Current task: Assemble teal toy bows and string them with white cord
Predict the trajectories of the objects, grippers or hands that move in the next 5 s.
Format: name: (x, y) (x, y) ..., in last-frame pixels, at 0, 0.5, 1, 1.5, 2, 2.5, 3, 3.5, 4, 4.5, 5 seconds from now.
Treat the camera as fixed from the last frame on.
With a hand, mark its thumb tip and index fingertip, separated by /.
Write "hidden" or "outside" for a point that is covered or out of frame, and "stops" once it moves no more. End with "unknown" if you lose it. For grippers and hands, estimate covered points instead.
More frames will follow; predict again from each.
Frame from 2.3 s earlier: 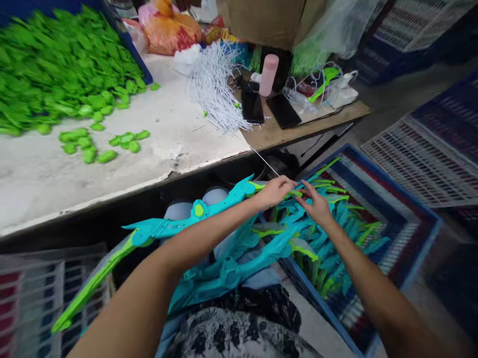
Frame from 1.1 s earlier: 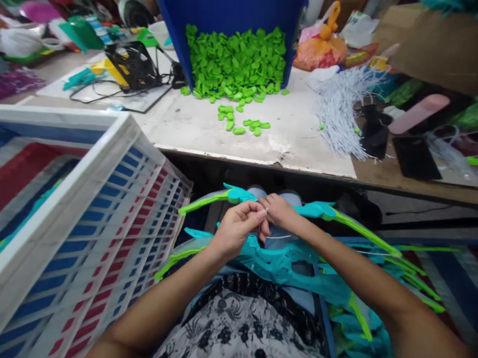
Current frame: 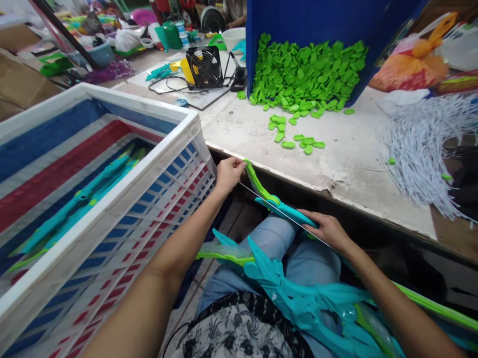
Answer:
teal and green toy bow: (318, 227) (319, 228) (315, 237) (309, 234) (320, 245) (314, 243) (316, 247) (316, 246) (316, 246) (323, 246) (323, 245)
white cord: (317, 238) (319, 241) (304, 234) (294, 234) (301, 249) (324, 276) (333, 274) (334, 271) (334, 270) (348, 287) (348, 282)
left hand: (246, 163)/(246, 167) (251, 163)/(246, 159) (246, 175)/(242, 173) (241, 179)/(239, 177) (233, 191)/(237, 188) (233, 176)/(231, 176) (236, 181)/(234, 183) (231, 177)/(233, 178) (241, 183)/(239, 186) (240, 175)/(243, 167) (245, 182)/(242, 179)
right hand: (304, 224)/(296, 210) (304, 225)/(296, 213) (254, 179)/(248, 172) (242, 179)/(241, 180) (271, 147)/(270, 148) (238, 189)/(238, 191) (237, 181)/(233, 179) (237, 179)/(231, 177) (242, 182)/(242, 183) (253, 181)/(248, 176) (242, 173)/(242, 175)

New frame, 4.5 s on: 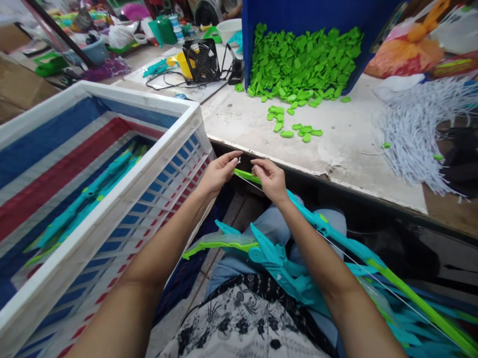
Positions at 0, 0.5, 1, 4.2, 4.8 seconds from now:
teal and green toy bow: (321, 222) (321, 221) (331, 222) hidden hidden
white cord: (344, 254) (344, 250) (334, 248) hidden hidden
left hand: (243, 161)/(245, 155) (247, 167)/(244, 167) (243, 168)/(242, 170) (177, 174)/(181, 165) (301, 228)/(302, 200)
right hand: (254, 167)/(250, 163) (244, 160)/(244, 162) (259, 169)/(254, 174) (266, 212)/(268, 196) (307, 140)/(303, 138)

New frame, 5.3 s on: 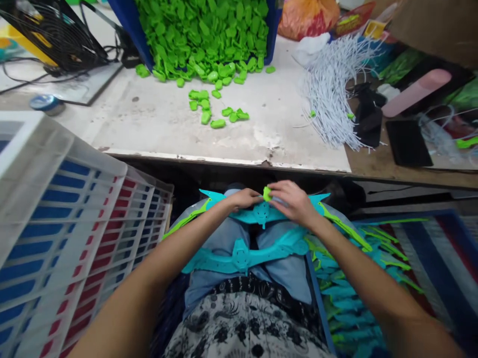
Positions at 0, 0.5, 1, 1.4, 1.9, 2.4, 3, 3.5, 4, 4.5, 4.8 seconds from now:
teal and green toy bow: (262, 211) (261, 211) (262, 210) (265, 211) (265, 211) (265, 211) (265, 211) (265, 211) (265, 210) (264, 226) (263, 219)
teal and green toy bow: (240, 258) (240, 258) (240, 258) (240, 258) (258, 253) (266, 251) (263, 254) (262, 250) (255, 260) (255, 265) (255, 265)
small green plastic cap: (267, 193) (261, 213) (263, 211) (265, 209) (265, 209) (265, 209) (265, 209) (265, 209) (265, 208) hidden hidden
small green plastic cap: hidden hidden hidden (243, 115) (285, 142) (276, 174) (266, 258) (264, 255) hidden hidden hidden
left hand: (268, 200)/(262, 204) (270, 208)/(263, 208) (267, 206)/(262, 206) (251, 218)/(251, 212) (260, 249)/(254, 244) (270, 237)/(262, 245) (272, 249)/(264, 249) (270, 252)/(265, 248) (250, 290)/(264, 282) (265, 237)/(262, 209) (263, 234)/(268, 205)
right hand: (270, 199)/(265, 195) (263, 218)/(262, 214) (260, 209)/(260, 197) (246, 118)/(244, 115) (282, 137)/(283, 136) (277, 185)/(275, 175) (270, 263)/(263, 257) (263, 259)/(264, 237) (275, 219)/(274, 207) (272, 212)/(267, 207) (240, 120)/(237, 111)

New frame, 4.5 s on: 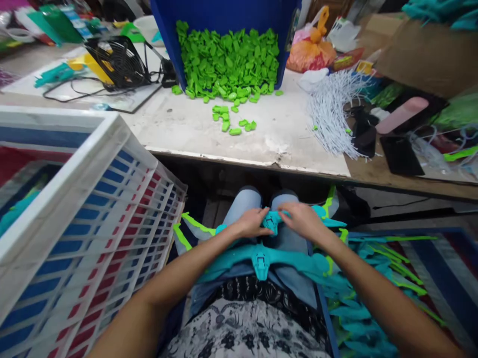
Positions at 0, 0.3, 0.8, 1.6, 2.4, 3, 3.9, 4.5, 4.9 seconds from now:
small green plastic cap: hidden (253, 125) (279, 151) (273, 213) (271, 219) (272, 215) stops
small green plastic cap: hidden hidden hidden hidden hidden (250, 128) (279, 176) (267, 258) (267, 258)
left hand: (273, 231)/(270, 207) (271, 228)/(275, 204) (272, 212)/(270, 210) (274, 197)/(265, 209) (273, 214)/(270, 212) (260, 244)/(263, 237) (272, 234)/(265, 243) (272, 249)/(267, 246) (271, 253)/(268, 246)
right hand: (280, 207)/(275, 204) (253, 129)/(251, 123) (279, 148)/(281, 149) (276, 216)/(271, 211) (271, 221)/(271, 205) (251, 130)/(250, 132) (281, 186)/(278, 179) (271, 263)/(265, 255) (265, 260)/(269, 240)

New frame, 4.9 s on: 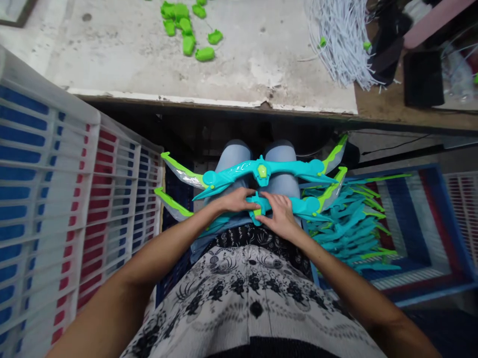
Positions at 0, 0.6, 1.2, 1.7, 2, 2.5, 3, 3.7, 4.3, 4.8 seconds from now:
teal and green toy bow: (261, 171) (261, 171) (256, 171) (251, 167) (246, 169) (245, 170) (256, 170) (257, 166) stops
teal and green toy bow: (257, 209) (254, 205) (251, 205) (248, 202) (248, 202) (248, 202) (248, 202) (251, 202) (240, 200) (244, 201)
small green plastic cap: hidden hidden (256, 172) (253, 165) (248, 167) (248, 167) (252, 166) (259, 164) stops
small green plastic cap: hidden hidden (253, 208) (249, 202) (249, 202) (249, 202) (249, 202) (250, 201) (237, 200) (240, 201)
white cord: hidden hidden hidden hidden hidden (373, 30) (406, 108) (404, 160) (367, 167) (359, 166)
white cord: hidden hidden hidden hidden hidden (367, 31) (374, 120) (350, 147) (346, 147) (343, 143)
left hand: (261, 207)/(259, 200) (246, 205)/(251, 188) (243, 217)/(243, 203) (252, 175)/(249, 157) (248, 176)/(243, 161) (244, 174)/(242, 160) (306, 156)/(300, 153) (351, 210)/(346, 214) (332, 218)/(335, 218) (341, 220)/(343, 222)
right hand: (255, 214)/(259, 195) (266, 217)/(261, 198) (264, 180)/(265, 173) (358, 43)/(353, 49) (349, 43)/(347, 44) (358, 31)/(367, 32) (368, 124)/(365, 130) (354, 205)/(347, 207) (356, 220)/(349, 219) (350, 221)/(344, 218)

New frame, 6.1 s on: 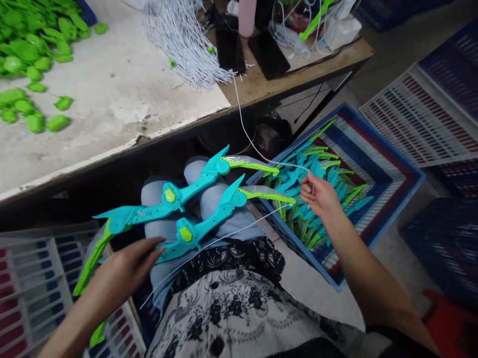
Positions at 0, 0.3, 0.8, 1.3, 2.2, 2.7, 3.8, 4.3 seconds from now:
teal and green toy bow: (171, 198) (171, 198) (171, 198) (171, 198) (171, 196) (171, 195) (172, 198) (161, 185)
white cord: (252, 145) (252, 143) (270, 162) (269, 165) (279, 162) (271, 169) (187, 211) (134, 228)
right hand: (304, 175)/(301, 184) (291, 149)/(286, 168) (272, 180)/(271, 175) (269, 179)/(268, 179) (278, 174)/(277, 175) (273, 178)/(274, 174) (159, 218)/(146, 211) (153, 203)/(148, 196)

